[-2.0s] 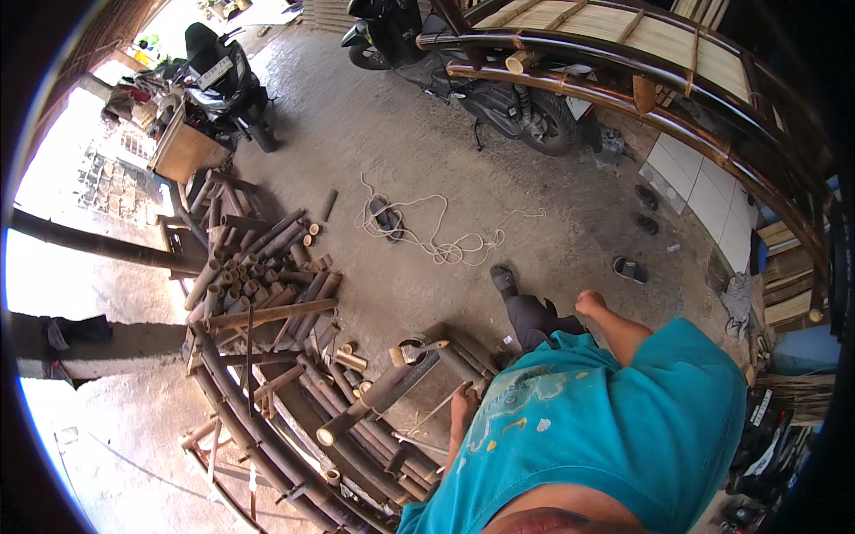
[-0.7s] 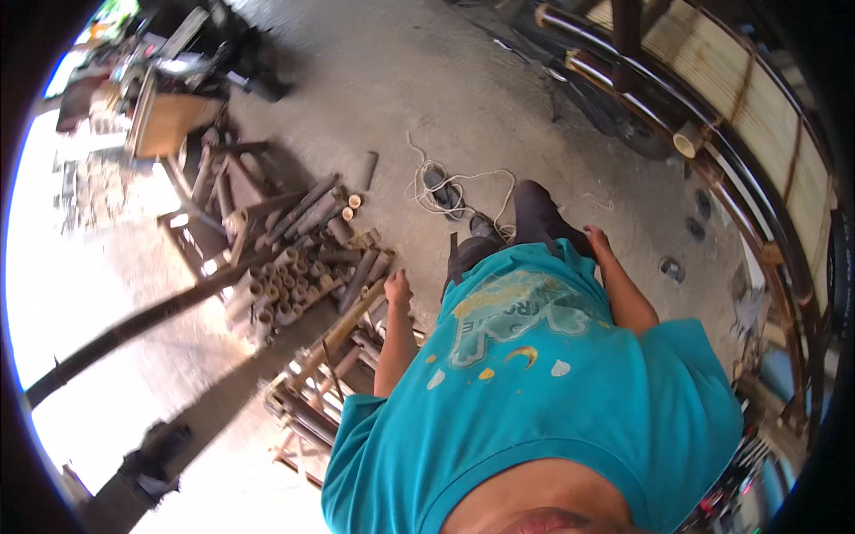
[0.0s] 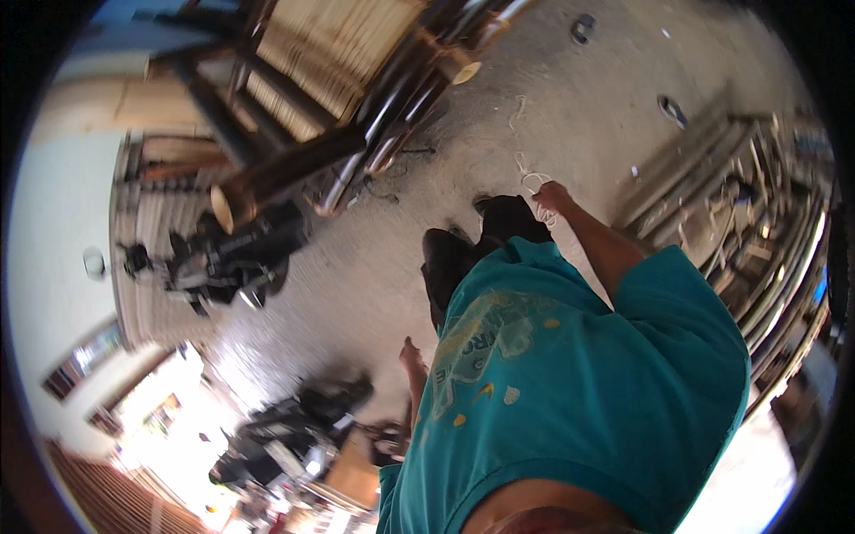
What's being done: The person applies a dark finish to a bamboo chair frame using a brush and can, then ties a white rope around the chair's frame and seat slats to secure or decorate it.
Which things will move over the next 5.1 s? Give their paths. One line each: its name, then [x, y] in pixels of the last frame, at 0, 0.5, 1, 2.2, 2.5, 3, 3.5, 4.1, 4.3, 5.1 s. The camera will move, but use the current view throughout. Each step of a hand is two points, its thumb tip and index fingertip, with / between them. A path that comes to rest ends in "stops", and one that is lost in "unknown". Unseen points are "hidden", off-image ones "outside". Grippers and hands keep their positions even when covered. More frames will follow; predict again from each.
white rope: [536, 187] [536, 187] [536, 187] [565, 333] [608, 379] [521, 420] [383, 516] [481, 350] [521, 352] [427, 309]
left hand: [408, 335]/[415, 343] [379, 214]/[378, 217] [447, 265]/[443, 256] [400, 211]/[411, 212] [271, 235]/[279, 230] [287, 494]/[295, 470] outside [447, 335]/[485, 325] [477, 365]/[509, 380] [295, 291]/[310, 273]
right hand: [536, 203]/[543, 200] [545, 289]/[548, 289] [527, 265]/[530, 270] [622, 376]/[617, 377] [723, 426]/[721, 416] [651, 368]/[660, 339] [517, 315]/[521, 309] [482, 409]/[475, 400] [575, 359]/[556, 341] [591, 362]/[590, 358]

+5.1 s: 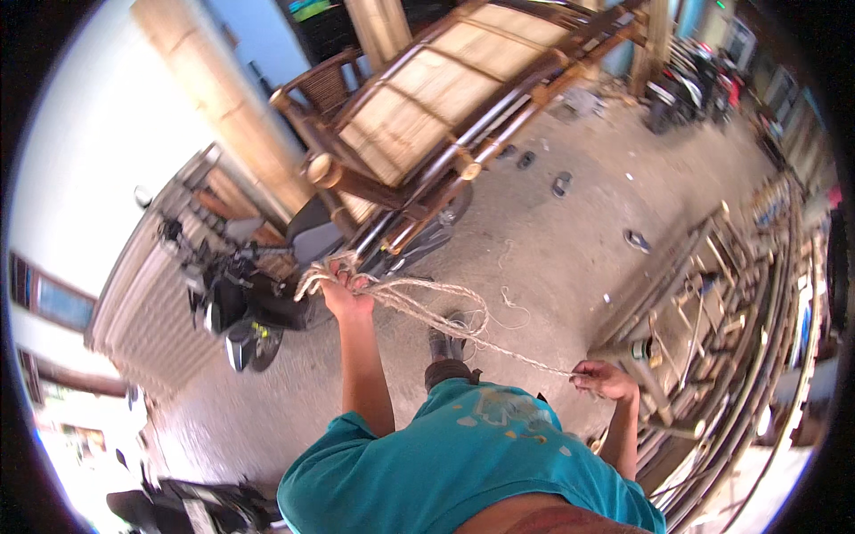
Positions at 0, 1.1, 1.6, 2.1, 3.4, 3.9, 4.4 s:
white rope: [421, 304] [379, 293] [368, 275] [391, 255] [637, 154] [666, 129] [649, 87]
left hand: [316, 271]/[333, 263] [395, 293]/[400, 299] [406, 264]/[412, 267] [420, 257]/[424, 261] [599, 133]/[599, 136] [610, 108]/[596, 102] [607, 100]/[604, 109]
right hand: [575, 378]/[574, 382] [437, 284]/[447, 283] [424, 257]/[428, 261] [433, 253]/[440, 268] [655, 171]/[655, 174] [681, 110]/[679, 115] [669, 65]/[674, 70]

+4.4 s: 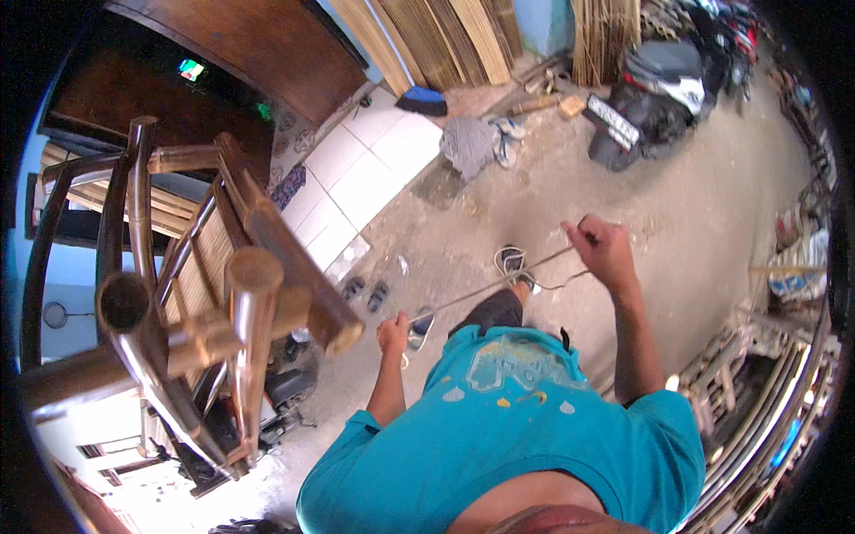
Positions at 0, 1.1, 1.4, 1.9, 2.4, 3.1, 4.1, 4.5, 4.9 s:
white rope: [497, 280] [373, 68] [337, 88] [306, 171] [311, 166] [329, 117] [329, 122] [322, 134] [322, 158]
left hand: [403, 312]/[402, 324] [361, 314]/[380, 318] [358, 301]/[379, 308] [354, 262]/[359, 267] [361, 236]/[367, 236] [300, 147]/[306, 150] [314, 142]/[321, 144] [324, 150]/[331, 155] [332, 181]/[340, 183]
right hand: [569, 226]/[587, 238] outside [308, 12]/[314, 14] [273, 116]/[271, 120] [272, 119]/[273, 122] [342, 103]/[347, 105] [340, 101]/[342, 106] [345, 102]/[348, 106] [325, 123]/[325, 123]

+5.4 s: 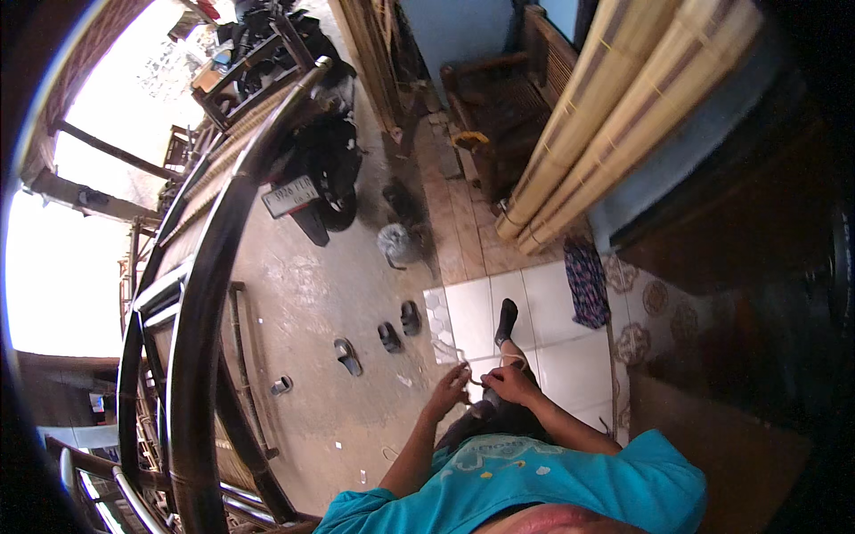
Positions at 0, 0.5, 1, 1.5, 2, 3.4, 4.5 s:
white rope: [470, 371] [455, 253] [434, 234] [390, 131] [358, 130] [430, 123] [438, 120]
left hand: [464, 372]/[468, 368] [406, 228]/[417, 238] [347, 205]/[355, 203] [339, 184]/[344, 188] [355, 134]/[351, 137] [416, 160]/[409, 159] [421, 155]/[414, 157]
right hand: [484, 377]/[486, 380] [505, 278]/[512, 278] [538, 264]/[538, 267] [451, 92]/[453, 98] [382, 118]/[388, 126] [486, 76]/[479, 68] [491, 82]/[486, 80]

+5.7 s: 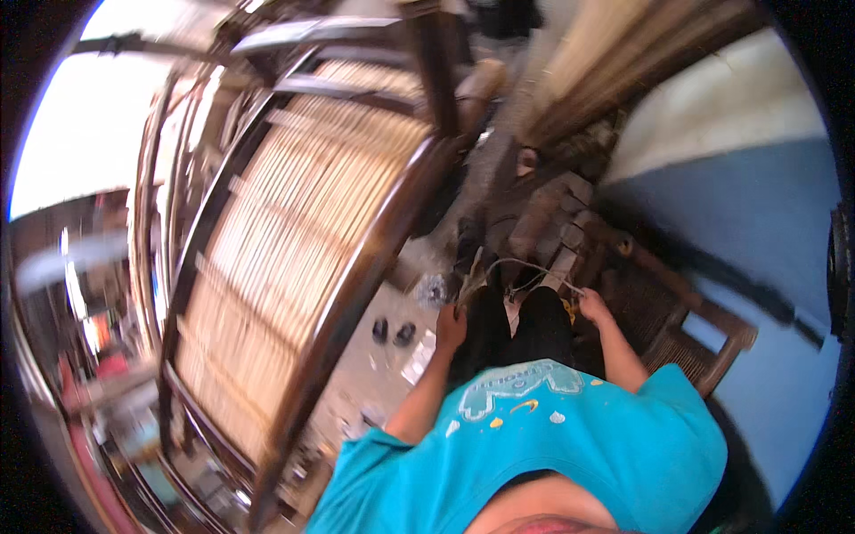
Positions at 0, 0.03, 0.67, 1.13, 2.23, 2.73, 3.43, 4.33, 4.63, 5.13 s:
white rope: [510, 272] [505, 275] [430, 345] [424, 465] [421, 521] outside outside outside outside [325, 530]
left hand: [464, 307]/[459, 303] [461, 310]/[456, 307] [412, 381]/[413, 380] [424, 495]/[424, 492] [411, 532]/[413, 528] outside outside outside outside outside/[326, 532]
right hand: [582, 296]/[577, 293] [578, 297]/[573, 295] [535, 288]/[541, 280] [407, 325]/[406, 312] [404, 508]/[401, 495] [370, 498]/[366, 493] [340, 479]/[339, 472] [345, 508]/[348, 507] [325, 532]/[322, 527] [314, 522]/[316, 520]

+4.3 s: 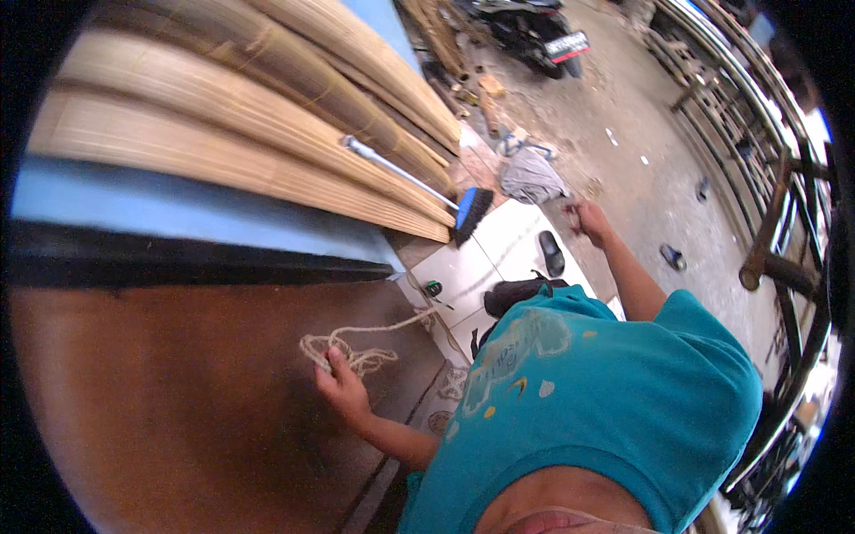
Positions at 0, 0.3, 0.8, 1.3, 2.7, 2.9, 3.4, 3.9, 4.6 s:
white rope: [361, 347] [444, 230] [643, 215] [678, 270] [653, 71] [664, 55] [715, 58] [768, 128] [782, 221]
left hand: [332, 348]/[336, 351] [384, 248]/[360, 242] [593, 171]/[588, 160] [678, 261]/[668, 261] [621, 45]/[618, 43] [647, 28]/[645, 28] [703, 35]/[701, 34] [777, 124]/[776, 125] [789, 223]/[787, 224]
right hand: [574, 204]/[567, 204] [629, 198]/[623, 183] [701, 256]/[692, 249] [690, 273]/[688, 268] [715, 113]/[717, 124] [714, 134]/[717, 144] [737, 144]/[732, 147] [753, 185]/[748, 181] [765, 239]/[763, 237]

